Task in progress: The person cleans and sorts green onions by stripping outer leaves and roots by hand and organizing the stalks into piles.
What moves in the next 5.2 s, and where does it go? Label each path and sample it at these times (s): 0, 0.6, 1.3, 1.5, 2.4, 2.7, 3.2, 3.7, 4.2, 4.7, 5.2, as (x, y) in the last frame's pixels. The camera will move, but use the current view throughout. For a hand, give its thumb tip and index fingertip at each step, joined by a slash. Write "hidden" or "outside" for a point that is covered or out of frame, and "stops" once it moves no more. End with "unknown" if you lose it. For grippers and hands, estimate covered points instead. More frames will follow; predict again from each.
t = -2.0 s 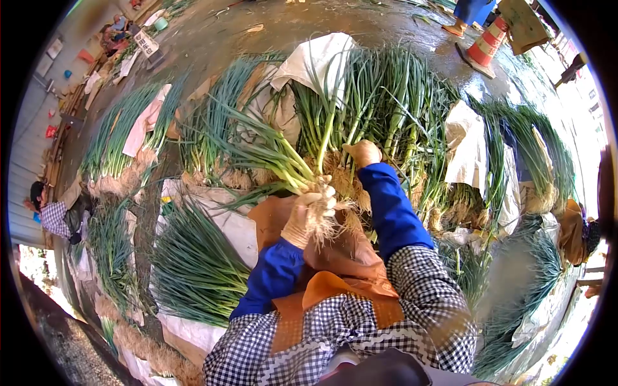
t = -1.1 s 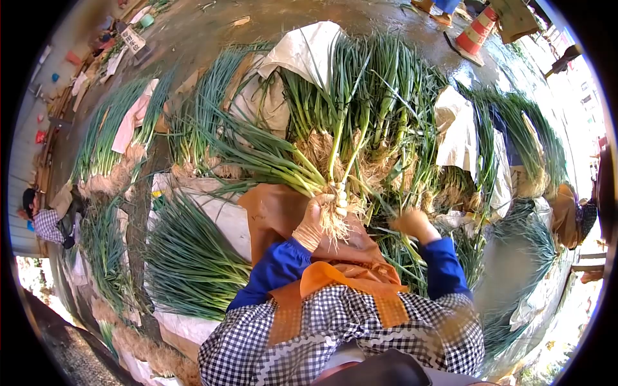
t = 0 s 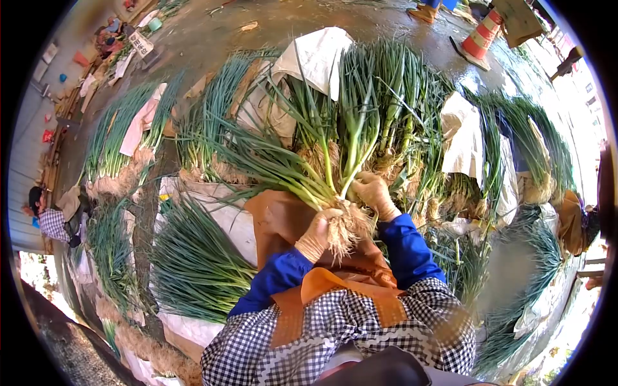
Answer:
bunch of green onions: (307, 179) (314, 179) (312, 180) (311, 180) (312, 181) (311, 181) (311, 179) (302, 179) (288, 128) (207, 90) (253, 57)
left hand: (337, 210)/(345, 202) (332, 209)/(343, 207) (335, 210)/(345, 208) (333, 211)/(343, 205) (345, 218)/(349, 211) (343, 218)/(348, 209) (340, 216)/(344, 207) (345, 216)/(345, 204) (255, 165)/(276, 149) (157, 7)/outside (45, 127)/(77, 28)
right hand: (349, 180)/(352, 182) (381, 193)/(378, 196) (357, 168)/(343, 168) (368, 227)/(368, 222) (347, 213)/(354, 214) (389, 211)/(391, 207) (385, 229)/(379, 237) (335, 189)/(341, 187) (397, 188)/(399, 177) (329, 138)/(328, 132) (297, 113)/(289, 105)

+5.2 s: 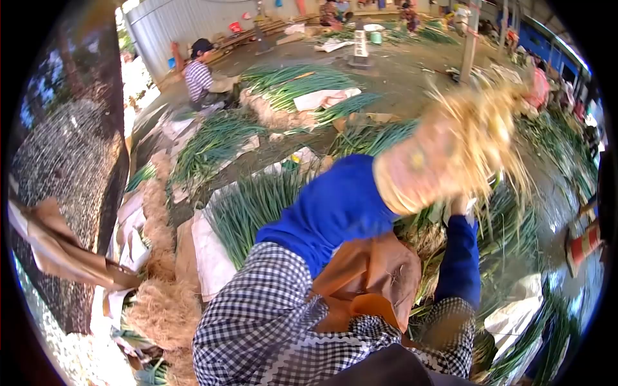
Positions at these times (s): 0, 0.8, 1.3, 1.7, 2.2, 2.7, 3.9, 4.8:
bunch of green onions: (483, 145) (384, 75) (297, 102) (266, 107) (288, 242) (288, 243) hidden hidden
left hand: (467, 99)/(493, 100) (415, 2)/(410, 3) (261, 10)/(261, 1) (235, 104)/(244, 95) (296, 276)/(298, 268) (275, 269)/(270, 263) (432, 289)/(436, 288) (432, 292)/(431, 293)
right hand: (444, 196)/(443, 186) (466, 155)/(494, 122) (433, 238)/(435, 240) (456, 257)/(455, 251) (468, 292)/(467, 285) (450, 270)/(451, 267) (441, 289)/(444, 290) (448, 346)/(452, 350)

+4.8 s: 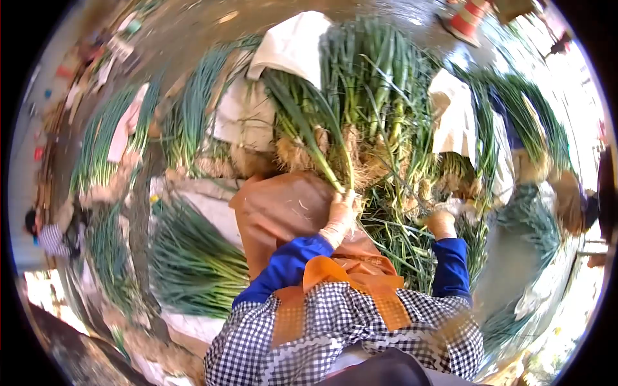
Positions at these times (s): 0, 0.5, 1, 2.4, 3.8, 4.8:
small bunch of green onions: (328, 159) (327, 145) (325, 161) (314, 145) (343, 163) (313, 163)
single green onion: hidden hidden hidden (399, 125) (399, 150) (381, 137)
green onion outer leaf: hidden (300, 144) (403, 188) hidden hidden hidden
left hand: (352, 189)/(352, 190) (358, 202)/(352, 197) (351, 193)/(349, 190) (335, 181)/(337, 174) (383, 211)/(383, 210) (350, 204)/(350, 200)
right hand: (420, 207)/(427, 205) (336, 164)/(340, 163) (427, 213)/(433, 213) (406, 139)/(413, 124) (391, 177)/(396, 184) (362, 175)/(370, 177)

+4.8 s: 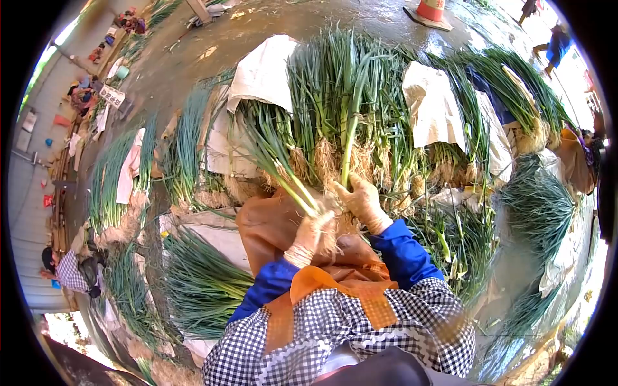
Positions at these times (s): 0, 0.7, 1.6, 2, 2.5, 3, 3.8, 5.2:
small bunch of green onions: (290, 181) (222, 176) (301, 164) (294, 167) (325, 174) (330, 173) (317, 170) (267, 165)
single green onion: hidden hidden hidden (370, 110) (373, 156) (371, 160) (345, 159) hidden
left hand: (331, 213)/(331, 210) (186, 236)/(203, 221) (330, 190)/(333, 193) (325, 197)/(330, 191) (366, 215)/(368, 214) (357, 213)/(361, 213) (333, 202)/(340, 202) (300, 192)/(301, 189)
right hand: (336, 184)/(346, 185) (388, 109)/(388, 108) (387, 221)/(387, 215) (360, 132)/(373, 132) (366, 189)/(373, 195) (402, 195)/(409, 199) (438, 209)/(435, 215) (347, 141)/(363, 147)

